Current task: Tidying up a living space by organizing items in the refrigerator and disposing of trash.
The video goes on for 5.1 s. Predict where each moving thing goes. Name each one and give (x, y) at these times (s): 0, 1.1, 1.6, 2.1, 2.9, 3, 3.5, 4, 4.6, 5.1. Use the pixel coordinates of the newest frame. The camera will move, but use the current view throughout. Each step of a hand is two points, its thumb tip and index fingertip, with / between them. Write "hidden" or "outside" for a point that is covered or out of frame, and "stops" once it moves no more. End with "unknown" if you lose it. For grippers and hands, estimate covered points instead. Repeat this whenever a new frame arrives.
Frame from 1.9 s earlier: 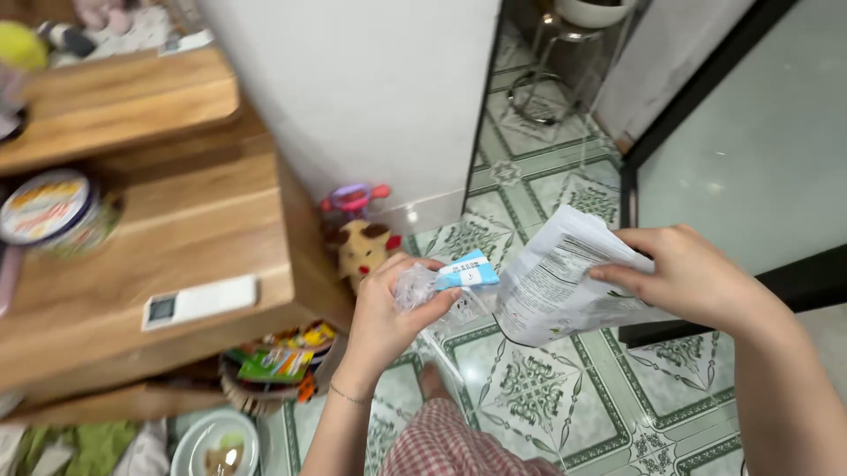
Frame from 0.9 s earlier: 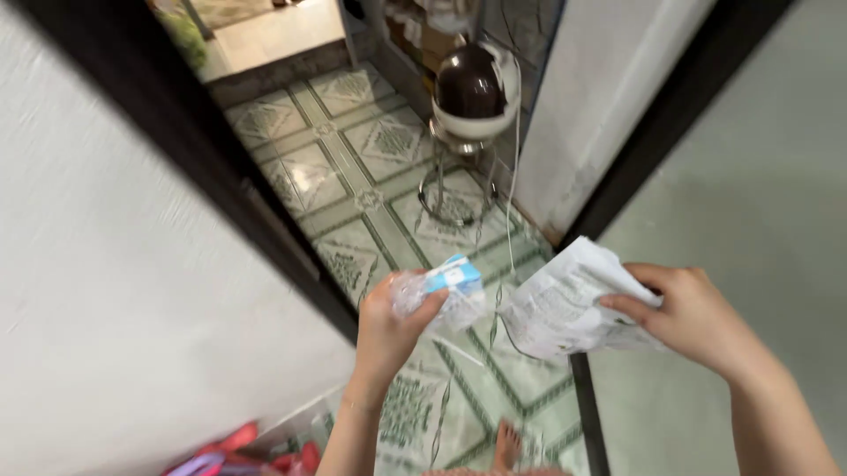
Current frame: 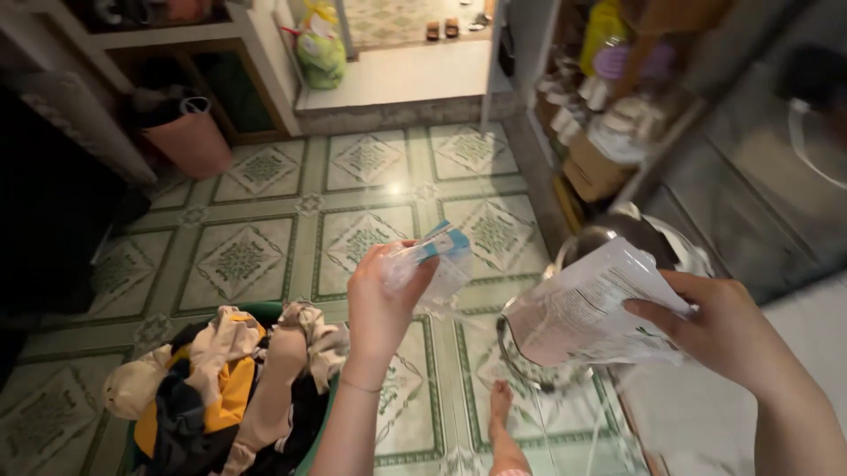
small blue and white milk carton with straw and plastic wrap: (431, 264) (174, 126) (71, 105) outside outside outside outside outside outside outside
white snack pouch: (596, 311) (290, 91) (151, 72) (4, 102) outside outside outside outside outside outside
left hand: (430, 261)/(421, 254) (173, 122)/(167, 133) (68, 99)/(62, 109) outside outside outside outside outside outside outside
right hand: (635, 308)/(629, 293) (290, 70)/(305, 62) (142, 52)/(148, 49) outside outside outside outside outside outside outside

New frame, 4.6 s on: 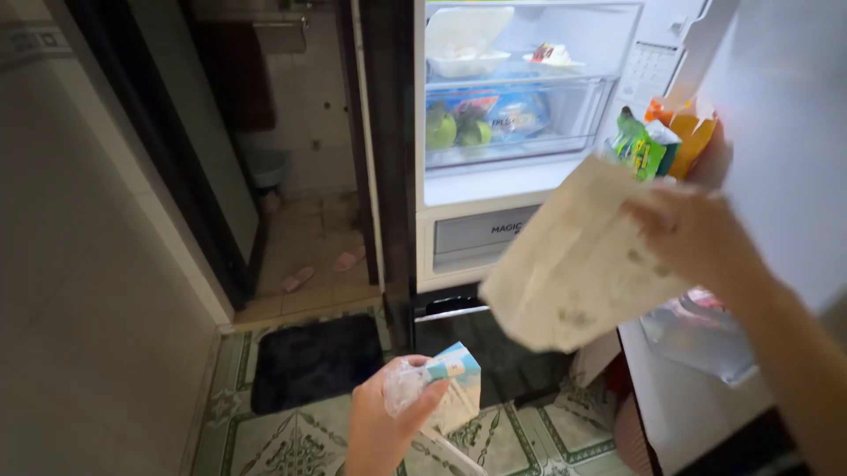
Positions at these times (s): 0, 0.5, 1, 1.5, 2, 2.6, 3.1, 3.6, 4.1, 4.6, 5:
small blue and white milk carton with straw and plastic wrap: (439, 389) (531, 372) (566, 393) (578, 390) (557, 387) (660, 310) (729, 204) (738, 197) (725, 180) (771, 183) (786, 197)
white snack pouch: (582, 258) outside outside outside outside outside (809, 196) outside (832, 147) outside outside
black refrigerator door: (748, 225) (748, 225) (748, 225) outside outside outside stops
pack of red drink cartons: (704, 299) (704, 299) (704, 299) (704, 299) (704, 299) (704, 299) (837, 292) (825, 290) outside outside outside
left hand: (441, 380)/(436, 375) (537, 368)/(531, 363) (573, 385)/(563, 378) (587, 383)/(575, 373) (564, 383)/(554, 371) (665, 299)/(637, 299) (750, 191)/(737, 183) (762, 172)/(772, 165) (727, 143)/(749, 153) (795, 144)/(802, 149) (815, 160)/(807, 166)
right hand: (648, 211)/(639, 220) outside outside outside (792, 298)/(786, 333) outside (827, 321)/(828, 319) (805, 303)/outside outside outside outside

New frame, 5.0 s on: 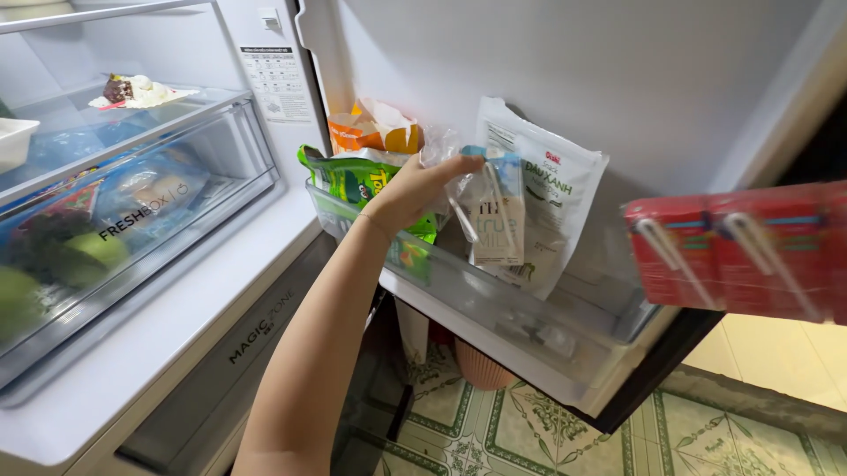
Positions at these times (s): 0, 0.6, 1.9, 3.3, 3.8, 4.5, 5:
small blue and white milk carton with straw and plastic wrap: (484, 204) (405, 186) (377, 280) outside (258, 457) (655, 291) (720, 208)
black refrigerator door: (556, 165) (556, 165) (554, 194) (260, 249) (259, 301) (259, 301) hidden
pack of red drink cartons: (735, 254) (523, 243) (474, 295) hidden hidden hidden hidden
left hand: (488, 164)/(477, 160) (418, 153)/(402, 163) (366, 246)/(369, 235) outside (267, 440)/(252, 411) (653, 276)/(637, 271) (716, 198)/(706, 200)
right hand: (754, 208)/(767, 187) (545, 196)/(555, 187) (692, 273)/(786, 253) outside (389, 381)/(381, 376) (728, 316)/(714, 322) (765, 254)/(751, 256)

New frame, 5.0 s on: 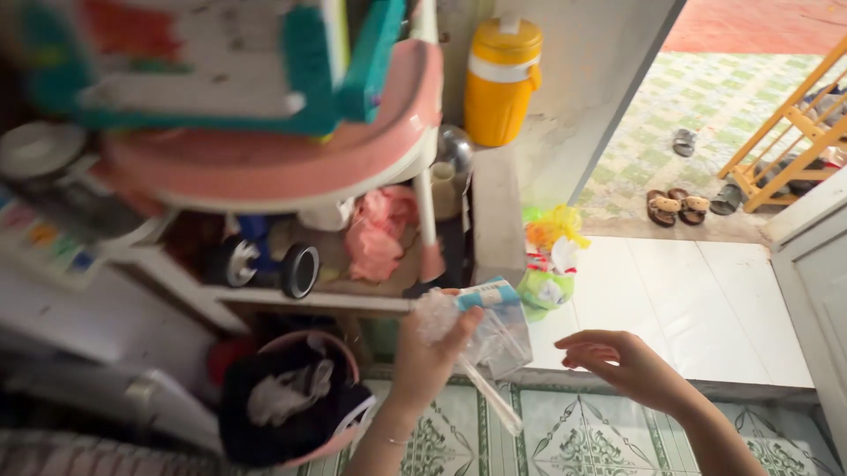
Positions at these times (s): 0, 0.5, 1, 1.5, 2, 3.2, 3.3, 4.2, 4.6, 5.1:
small blue and white milk carton with straw and plastic wrap: (484, 327) (575, 254) (570, 250) (561, 249) (566, 238) (595, 191) (580, 193) (469, 260) (485, 199) (494, 173)
yellow plastic bag with scraps: (556, 229) (556, 229) (556, 229) (552, 225) (548, 216) (582, 148) (574, 137) (492, 201) (512, 219) (510, 198)
left hand: (476, 310)/(467, 302) (575, 249)/(562, 248) (572, 249)/(563, 250) (562, 245)/(553, 247) (566, 231)/(554, 232) (596, 188)/(571, 181) (582, 185)/(560, 184) (462, 247)/(443, 249) (477, 187)/(449, 175) (493, 158)/(466, 155)
right hand: (570, 358)/(555, 352) (626, 250)/(611, 246) (578, 238)/(562, 228) (567, 233)/(560, 219) (559, 215)/(559, 213) (587, 154)/(577, 143) (572, 139)/(561, 121) (533, 146)/(529, 132) (543, 168)/(542, 179) (523, 134)/(518, 136)

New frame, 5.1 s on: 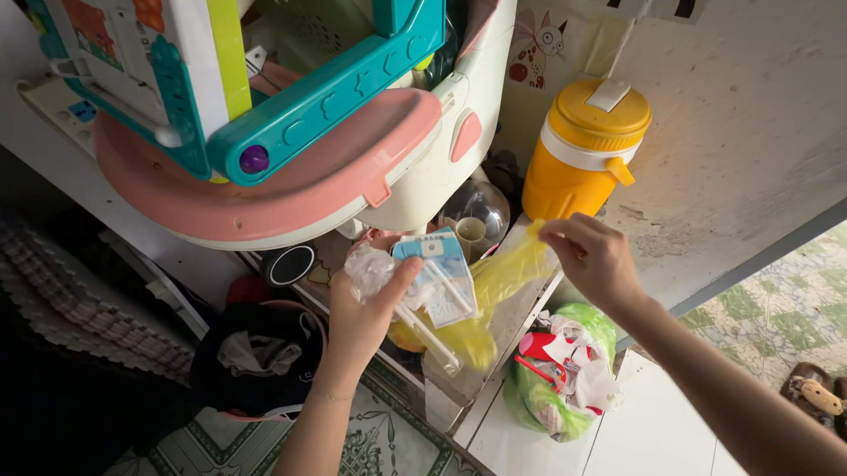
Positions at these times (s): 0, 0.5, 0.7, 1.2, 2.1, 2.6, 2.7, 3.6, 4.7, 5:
small blue and white milk carton with straw and plastic wrap: (426, 278) (412, 199) (471, 213) (540, 285) (511, 283) (503, 284) (501, 288) hidden hidden hidden
yellow plastic bag with scraps: (484, 301) (481, 282) (489, 289) (525, 284) (526, 284) (531, 290) (530, 289) (525, 289) (600, 332) (634, 359)
left hand: (427, 262)/(409, 240) (406, 175)/(381, 164) (472, 184)/(444, 173) (554, 304)/(532, 290) (561, 326)/(568, 298) (488, 298)/(450, 287) (473, 316)/(454, 306) (462, 249)/(465, 245) (624, 285)/(623, 284) (685, 285)/(666, 319)
right hand: (546, 235)/(538, 234) (545, 185)/(545, 165) (543, 195)/(537, 180) (586, 211)/(569, 197) (598, 218)/(582, 214) (618, 213)/(604, 210) (616, 208)/(606, 205) (610, 210)/(623, 202) (666, 319)/(637, 308) (679, 335)/(667, 307)

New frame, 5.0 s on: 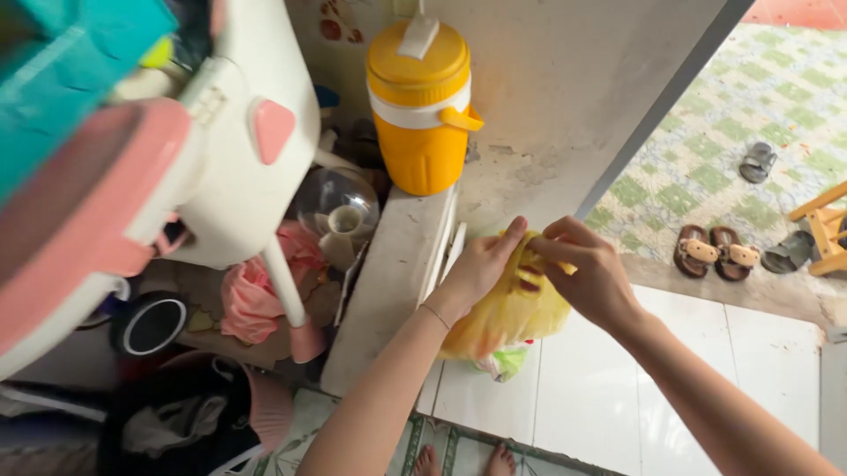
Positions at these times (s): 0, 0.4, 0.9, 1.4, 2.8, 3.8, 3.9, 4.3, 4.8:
yellow plastic bag with scraps: (508, 309) (551, 290) (530, 322) (509, 345) (510, 292) (521, 297) (517, 295) (515, 283) (515, 283)
left hand: (528, 224)/(526, 260) (547, 279)/(540, 280) (502, 302)/(504, 300) (566, 335)/(570, 339) (514, 260)/(510, 267) (521, 286)/(521, 276) (518, 289)/(518, 278) (446, 356)/(449, 353) (439, 352)/(449, 347)
right hand: (546, 267)/(527, 246) (574, 307)/(558, 294) (604, 318)/(595, 311) (535, 385)/(539, 341) (500, 308)/(518, 287) (526, 316)/(526, 322) (529, 313)/(529, 319) (489, 285)/(485, 278) (476, 291)/(474, 287)

